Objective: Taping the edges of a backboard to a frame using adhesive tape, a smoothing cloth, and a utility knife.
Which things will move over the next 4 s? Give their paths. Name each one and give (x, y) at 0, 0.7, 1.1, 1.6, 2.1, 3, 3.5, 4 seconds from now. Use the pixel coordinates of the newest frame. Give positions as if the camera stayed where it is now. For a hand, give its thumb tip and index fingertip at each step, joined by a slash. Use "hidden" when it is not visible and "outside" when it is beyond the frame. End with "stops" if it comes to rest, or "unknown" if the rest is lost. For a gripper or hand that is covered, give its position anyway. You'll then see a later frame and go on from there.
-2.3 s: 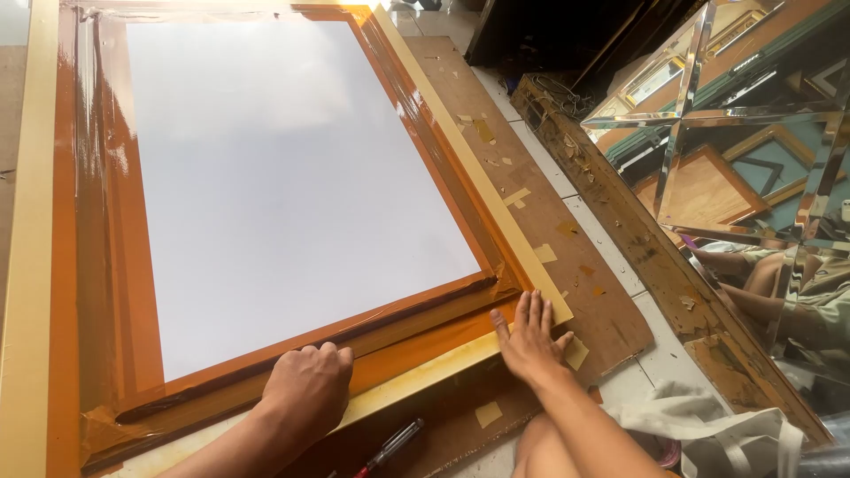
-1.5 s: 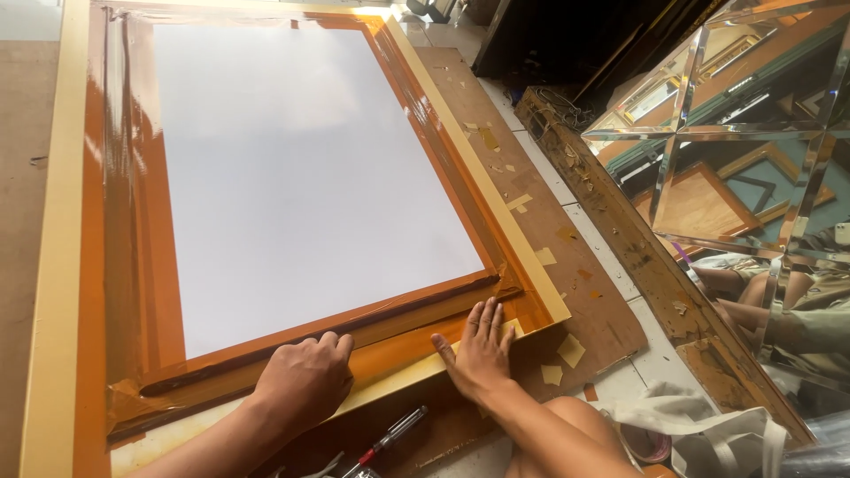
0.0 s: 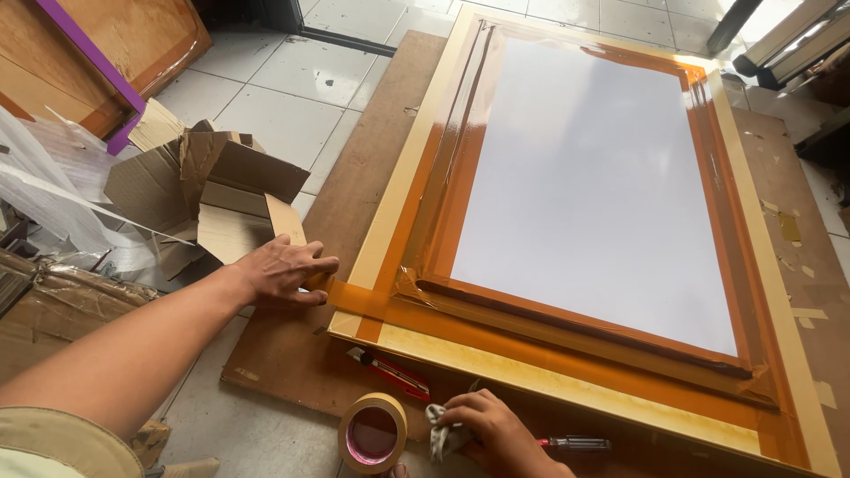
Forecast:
grey smoothing cloth: (446, 433) (502, 382) (558, 355) (394, 310) (702, 408) (768, 414) (684, 406) (738, 421)
left hand: (326, 300)/(325, 271) (321, 301)/(316, 277) (326, 302)/(322, 279) (444, 212)/(444, 200) (425, 379)/(459, 349) (467, 384)/(524, 348) (520, 396)/(575, 372) (534, 401)/(593, 378)
right hand: (449, 448)/(437, 425) (496, 393)/(493, 368) (562, 371)/(556, 344) (377, 331)/(371, 306) (715, 429)/(695, 395) (712, 389)/(760, 390) (625, 404)/(669, 382) (674, 395)/(727, 393)

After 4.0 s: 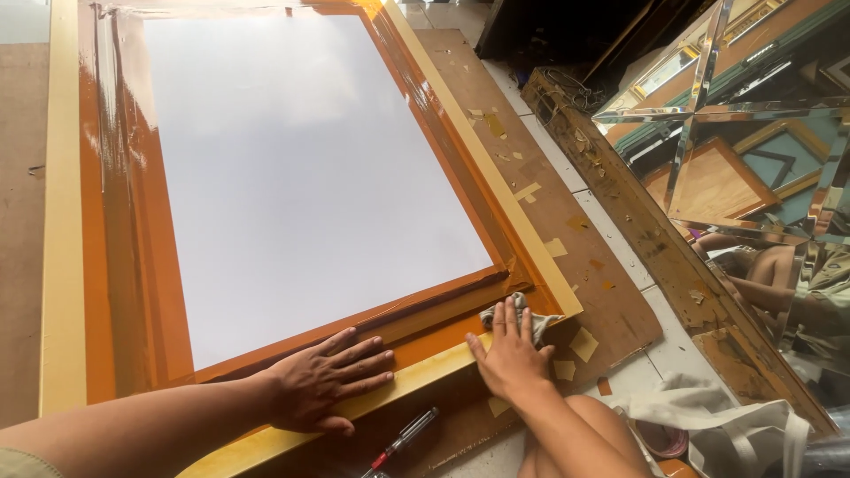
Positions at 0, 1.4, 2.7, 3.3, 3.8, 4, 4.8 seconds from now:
grey smoothing cloth: (518, 317) (347, 366) outside outside stops
left hand: (356, 433)/(392, 377) (280, 411)/(307, 361) outside outside outside outside outside
right hand: (467, 333)/(503, 301) (347, 383)/(313, 345) outside outside outside outside outside

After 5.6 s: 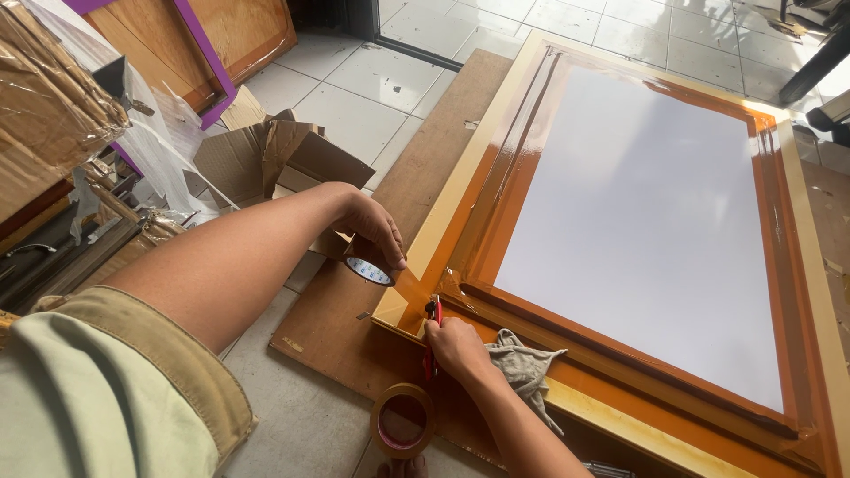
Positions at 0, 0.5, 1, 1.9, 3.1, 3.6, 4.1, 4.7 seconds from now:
brown packing tape roll: (371, 263) (358, 264) (355, 274) stops
grey smoothing cloth: (526, 372) (526, 372) (513, 357) (450, 318) (449, 314) (405, 379) (410, 397) (405, 392)
red utility knife: (432, 332) (466, 321) (454, 365) (422, 310) (415, 311) (421, 347) (385, 327) (387, 326)
left hand: (409, 278)/(392, 263) (392, 271)/(382, 270) (384, 280)/(373, 282) (384, 290)/(371, 286) (383, 281)/(372, 286) (385, 291)/(370, 286) stops
right hand: (426, 325)/(430, 347) (445, 336)/(461, 355) (453, 377)/(460, 336) (422, 327)/(427, 293) (419, 322)/(418, 290) (413, 357)/(400, 367) (394, 299)/(379, 319) (400, 294)/(383, 316)

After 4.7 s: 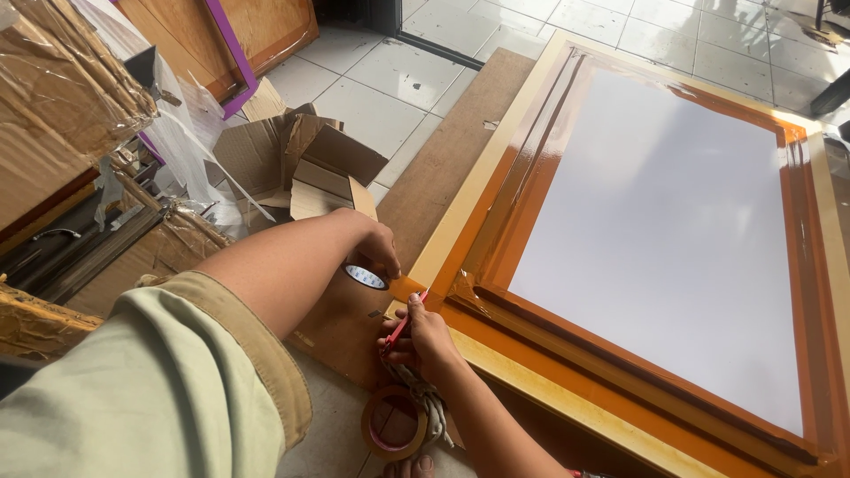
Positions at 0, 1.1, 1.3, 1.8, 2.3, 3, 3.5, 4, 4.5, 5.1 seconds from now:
brown packing tape roll: (367, 272) (357, 266) (376, 244) (475, 257) (518, 280) (553, 312) (551, 298) (546, 299) (544, 308) (558, 332)
grey smoothing cloth: (418, 393) (401, 369) (402, 361) (531, 299) (627, 252) (621, 256) stops
red utility knife: (401, 325) (423, 326) (420, 353) (617, 298) (628, 302) (620, 313) stops
left hand: (398, 291)/(383, 279) (391, 277)/(379, 280) (407, 243)/(395, 244) (487, 264)/(480, 265) (488, 297)/(503, 290) (525, 320)/(531, 317) (524, 311)/(529, 316) (514, 306)/(529, 316) (512, 311)/(526, 322) (558, 327)/(557, 329)
right hand: (416, 294)/(397, 315) (410, 337)/(410, 350) (407, 375)/(413, 368) (627, 279)/(621, 288) (617, 304)/(662, 301) (599, 304)/(583, 288) (595, 313)/(589, 298) (587, 313)/(594, 296) (576, 324)/(565, 316) (606, 340)/(619, 333)

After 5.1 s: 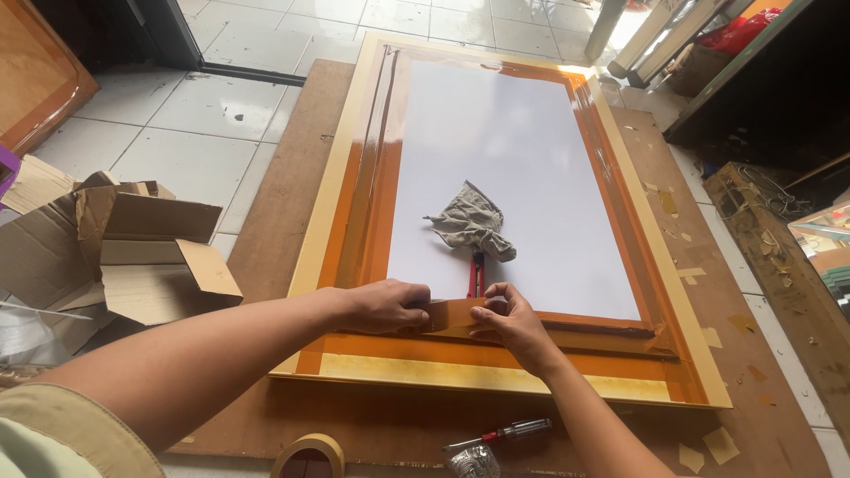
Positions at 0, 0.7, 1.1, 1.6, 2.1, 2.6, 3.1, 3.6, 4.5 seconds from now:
brown packing tape roll: (428, 316) (447, 338) (467, 359) (499, 361) (515, 355) (521, 357) (519, 356) (518, 355) (320, 345)
left hand: (424, 313)/(428, 313) (417, 349)/(437, 325) (443, 380)/(451, 347) (479, 392)/(485, 356) (501, 385)/(495, 354) (503, 387)/(498, 356) (503, 385)/(498, 355) (502, 387)/(498, 354) (299, 351)/(324, 324)
right hand: (473, 306)/(485, 293) (647, 348)/(653, 343) (678, 362)/(677, 363) (691, 374)/(743, 366) (697, 379)/(748, 371) (697, 381)/(745, 372) (699, 386)/(733, 377) (701, 365)/(720, 388) (529, 344)/(533, 316)

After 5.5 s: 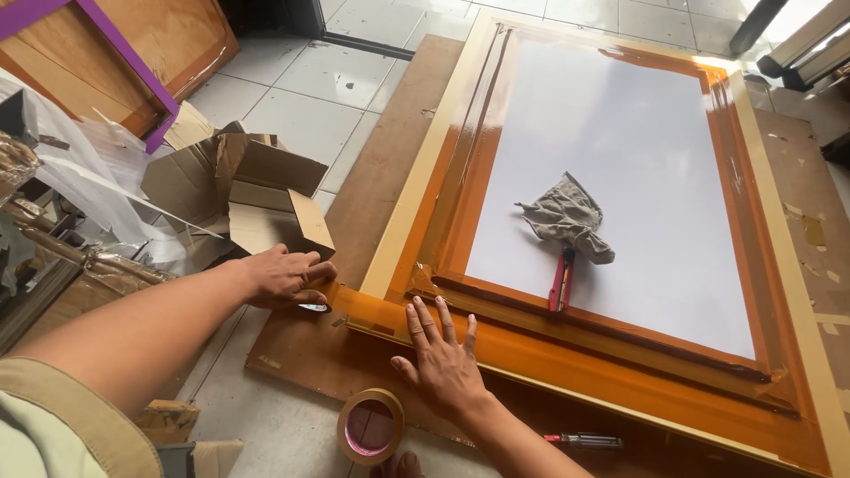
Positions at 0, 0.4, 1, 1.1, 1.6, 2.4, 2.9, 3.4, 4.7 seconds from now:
red utility knife: (562, 280) (562, 280) (562, 280) (562, 280) (562, 280) (562, 280) (560, 270) (405, 351) (356, 346)
left hand: (327, 303)/(323, 283) (328, 305)/(324, 282) (375, 340)/(409, 312) (390, 367)/(440, 345) (447, 400)/(518, 370) (470, 405)/(538, 376) (429, 359)/(447, 352) (354, 299)/(323, 286) (334, 306)/(327, 293)
right hand: (392, 357)/(410, 307) (358, 352)/(379, 303) (561, 378)/(620, 365) (492, 381)/(542, 346) (724, 408)/(785, 430) (768, 406)/(830, 435) (540, 273)/(572, 269) (408, 321)/(400, 335) (358, 312)/(349, 338)

